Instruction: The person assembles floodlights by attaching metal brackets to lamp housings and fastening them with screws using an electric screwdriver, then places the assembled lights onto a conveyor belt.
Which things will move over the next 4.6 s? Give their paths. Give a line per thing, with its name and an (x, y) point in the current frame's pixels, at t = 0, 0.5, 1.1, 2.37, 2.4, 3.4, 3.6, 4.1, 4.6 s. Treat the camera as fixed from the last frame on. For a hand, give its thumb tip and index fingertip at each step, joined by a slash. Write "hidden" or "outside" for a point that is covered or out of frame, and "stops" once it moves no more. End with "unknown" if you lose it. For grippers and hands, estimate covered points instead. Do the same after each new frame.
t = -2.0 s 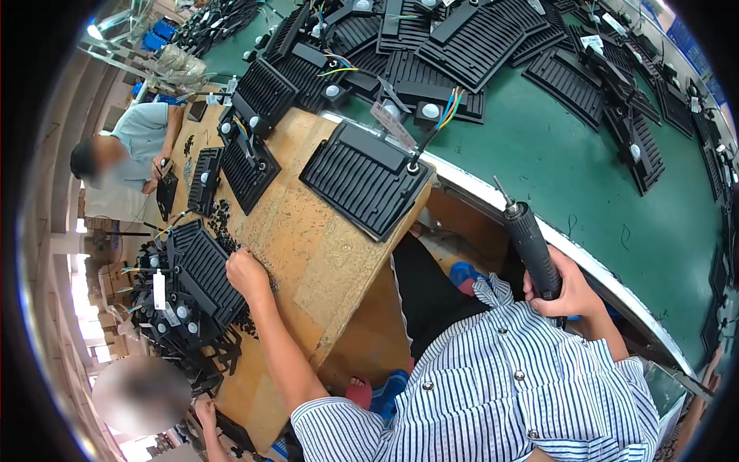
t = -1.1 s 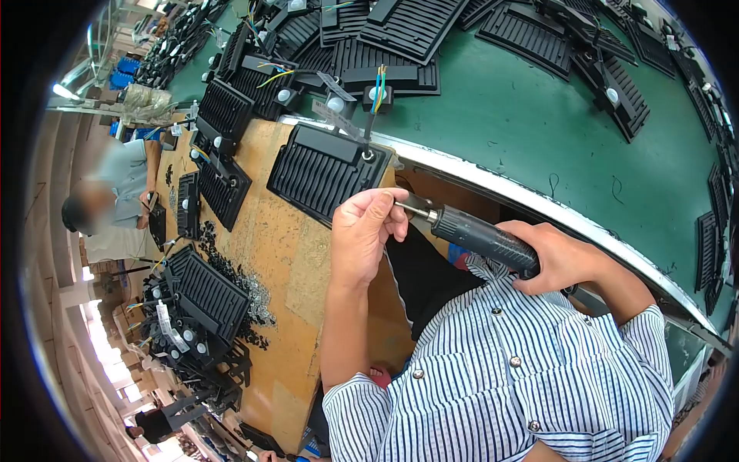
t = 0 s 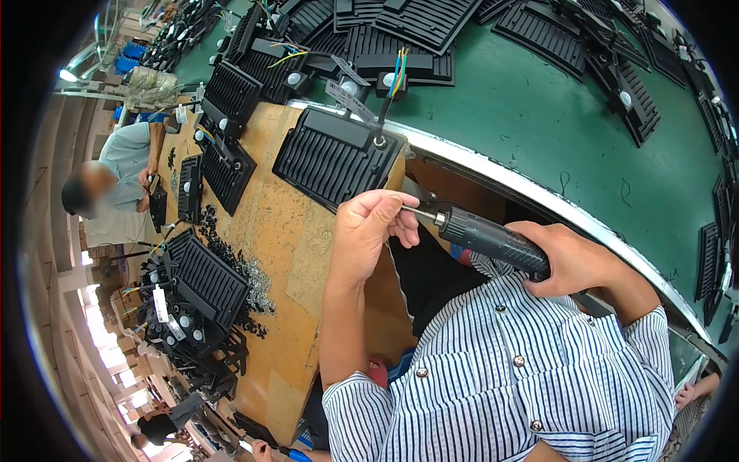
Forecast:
black electric screwdriver: (490, 240) (476, 244) (494, 239) (453, 223) (453, 223) (458, 221) (456, 220) (460, 217) (467, 211)
black U-shaped metal bracket: (307, 196) (307, 196) (307, 196) (307, 196) (307, 196) (319, 202) (320, 203) (324, 202) (333, 208)
small screw: (403, 207) (414, 198) (425, 191) (378, 177) (378, 177) (390, 174) (385, 177) (389, 173) (390, 173)
left hand: (394, 196)/(412, 202) (378, 199)/(401, 192) (241, 209)/(235, 208) (367, 172)/(368, 170) (366, 172)/(367, 170) (274, 151)/(273, 149) (275, 151)/(272, 148) (279, 149)/(276, 143) (318, 135)/(288, 125)
right hand: (532, 283)/(505, 232) (507, 284)/(481, 234) (522, 286)/(502, 236) (488, 269)/(471, 221) (487, 268)/(471, 221) (488, 270)/(474, 223) (490, 267)/(475, 220) (495, 264)/(479, 218) (507, 254)/(488, 208)

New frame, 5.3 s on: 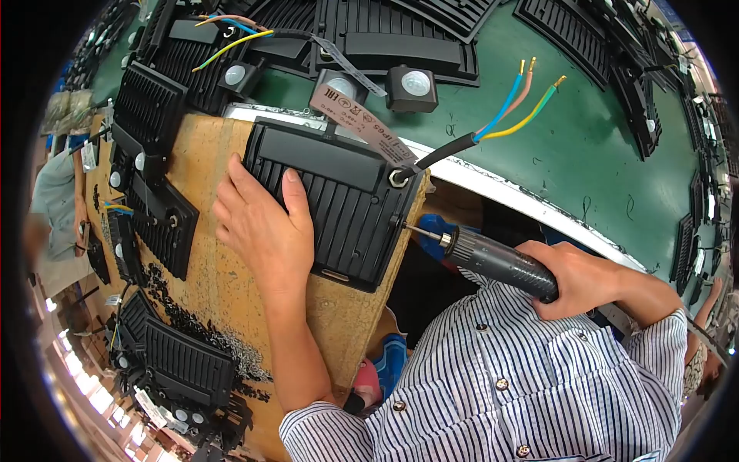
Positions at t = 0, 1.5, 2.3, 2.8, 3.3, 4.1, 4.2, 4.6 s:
black electric screwdriver: (499, 262) (606, 216) (597, 205) (597, 210) (595, 211) (535, 279) (530, 277) (515, 275)
black floodlight with sensor: (329, 202) (331, 260) (310, 215) stops
black U-shaped metal bracket: (329, 276) (273, 286) (314, 142) stops
small screw: hidden hidden hidden hidden hidden (478, 245) (477, 245) (457, 245)
left hand: (289, 175)/(232, 161) (352, 319)/(346, 315) (219, 263)/(208, 243) (199, 319)/(199, 316) (209, 325)/(206, 320) (467, 245)/(466, 218) (462, 247)/(463, 219) (446, 250)/(435, 224)
right hand: (539, 305)/(515, 260) (593, 260)/(589, 216) (584, 247)/(581, 207) (581, 250)/(582, 207) (579, 257)/(579, 211) (558, 322)/(548, 285) (556, 320)/(546, 282) (541, 319)/(535, 278)

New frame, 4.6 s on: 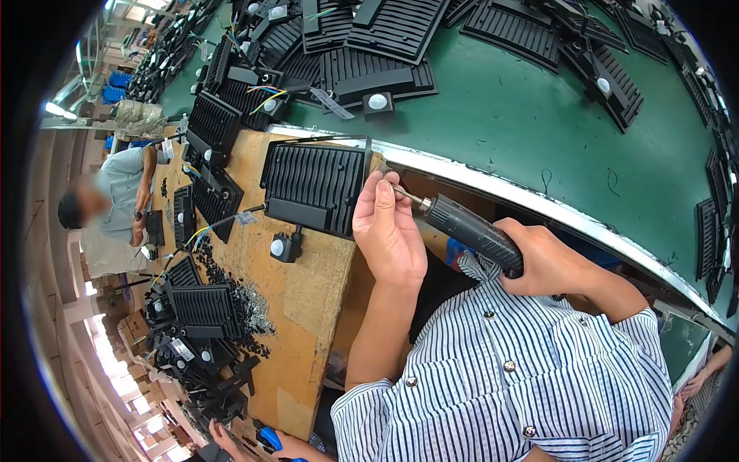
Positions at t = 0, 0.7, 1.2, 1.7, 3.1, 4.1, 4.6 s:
black electric screwdriver: (471, 231) (496, 226) (502, 225) (476, 244) (445, 235) (444, 228) (439, 235)
black U-shaped metal bracket: (320, 139) (332, 149) (331, 147) stops
small screw: (393, 186) (422, 168) (433, 158) (395, 204) (367, 209) stops
left hand: (379, 186)/(376, 172) (345, 166)/(346, 147) (271, 283)/(278, 276) (234, 246)/(231, 244) (354, 211)/(353, 210) (330, 207)/(333, 180) (322, 201)/(331, 185)
right hand: (507, 279)/(495, 235) (520, 278)/(507, 241) (520, 278)/(513, 243) (513, 286)/(496, 250) (486, 268)/(464, 239) (488, 260)/(466, 228) (484, 273)/(468, 237)

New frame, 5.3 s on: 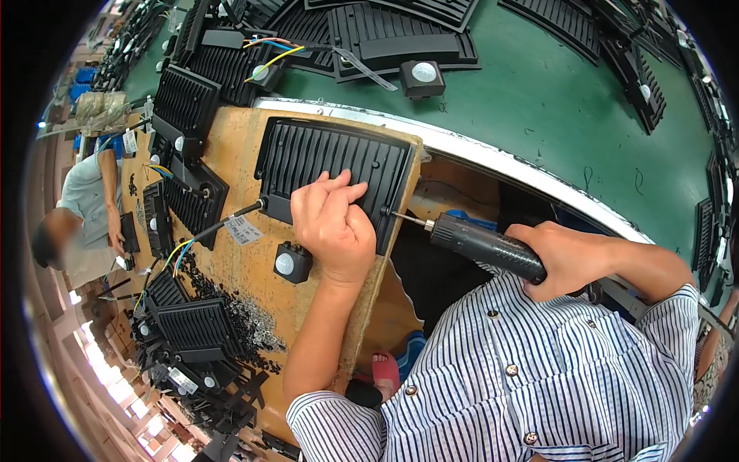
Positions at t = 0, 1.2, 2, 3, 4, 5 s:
black electric screwdriver: (485, 246) (546, 257) (461, 211) (673, 175) (643, 20) (686, 226)
black floodlight with sensor: (335, 182) (328, 186) (343, 218) (130, 74) (190, 7) hidden
black U-shaped metal bracket: (342, 127) (337, 135) (361, 175) (70, 125) hidden hidden
left hand: (345, 205)/(357, 186) (333, 204)/(347, 184) (401, 203)/(408, 190) (91, 191)/(103, 159) (176, 6)/(174, 14) (605, 82)/(602, 63)
right hand: (532, 289)/(513, 258) (571, 311)/(559, 274) (463, 273)/(437, 216) (658, 235)/(646, 173) (629, 11)/(628, 34) (678, 234)/(679, 218)

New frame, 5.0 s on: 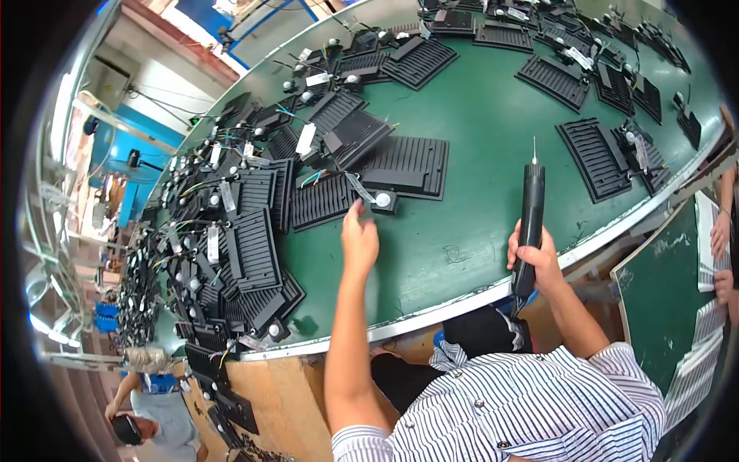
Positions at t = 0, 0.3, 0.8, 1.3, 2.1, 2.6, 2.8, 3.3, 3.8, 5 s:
black electric screwdriver: (530, 225) (522, 226) (522, 231) (407, 315) (376, 323) (385, 323) (394, 319) (392, 314) (397, 301) (388, 310)
black floodlight with sensor: (404, 167) (408, 168) (363, 273) (293, 418) (272, 386) (276, 410) (278, 404) (270, 400) stops
left hand: (368, 221)/(361, 205) (361, 177)/(353, 176) (296, 297)/(306, 290) (253, 431)/(261, 429) (247, 399)/(251, 397) (305, 432)/(292, 426) (309, 418)/(287, 403) (280, 367)/(257, 377) outside outside
right hand: (519, 250)/(518, 228) (514, 261)/(511, 233) (513, 261)/(511, 233) (415, 361)/(402, 325) (390, 364)/(381, 330) (398, 366)/(389, 332) (406, 362)/(398, 328) (405, 350)/(394, 320) (407, 341)/(399, 307) (399, 346)/(391, 315)

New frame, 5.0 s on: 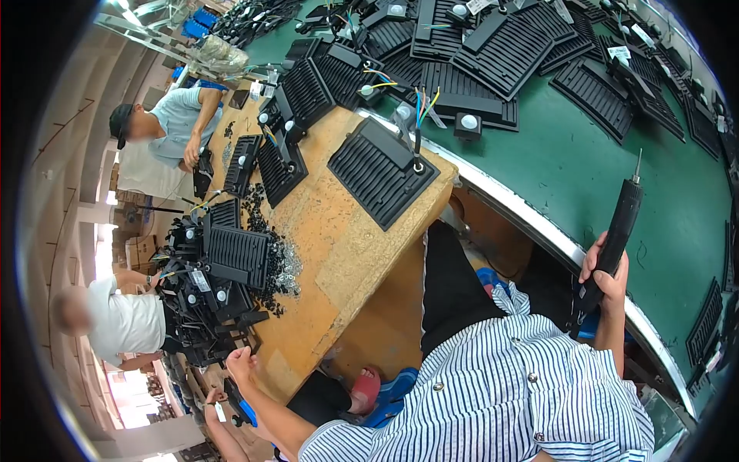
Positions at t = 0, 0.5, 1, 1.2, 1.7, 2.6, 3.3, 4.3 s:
black electric screwdriver: (615, 234) (614, 239) (592, 237) (522, 225) (432, 215) (577, 239) (544, 258) (505, 269)
black U-shaped metal bracket: hidden hidden (369, 237) (351, 211) (355, 201) (368, 199) stops
left hand: (247, 348)/(247, 350) (189, 354)/(190, 356) (321, 234)/(314, 230) (316, 198)/(313, 191) (332, 152)/(317, 140) (280, 247)/(277, 245) (299, 222)/(286, 217) (438, 223)/(432, 186)
right hand: (598, 270)/(599, 237) (596, 272)/(598, 238) (567, 282)/(570, 241) (515, 280)/(505, 233) (450, 264)/(436, 226) (560, 287)/(557, 247) (544, 308)/(531, 267) (533, 312)/(524, 280)

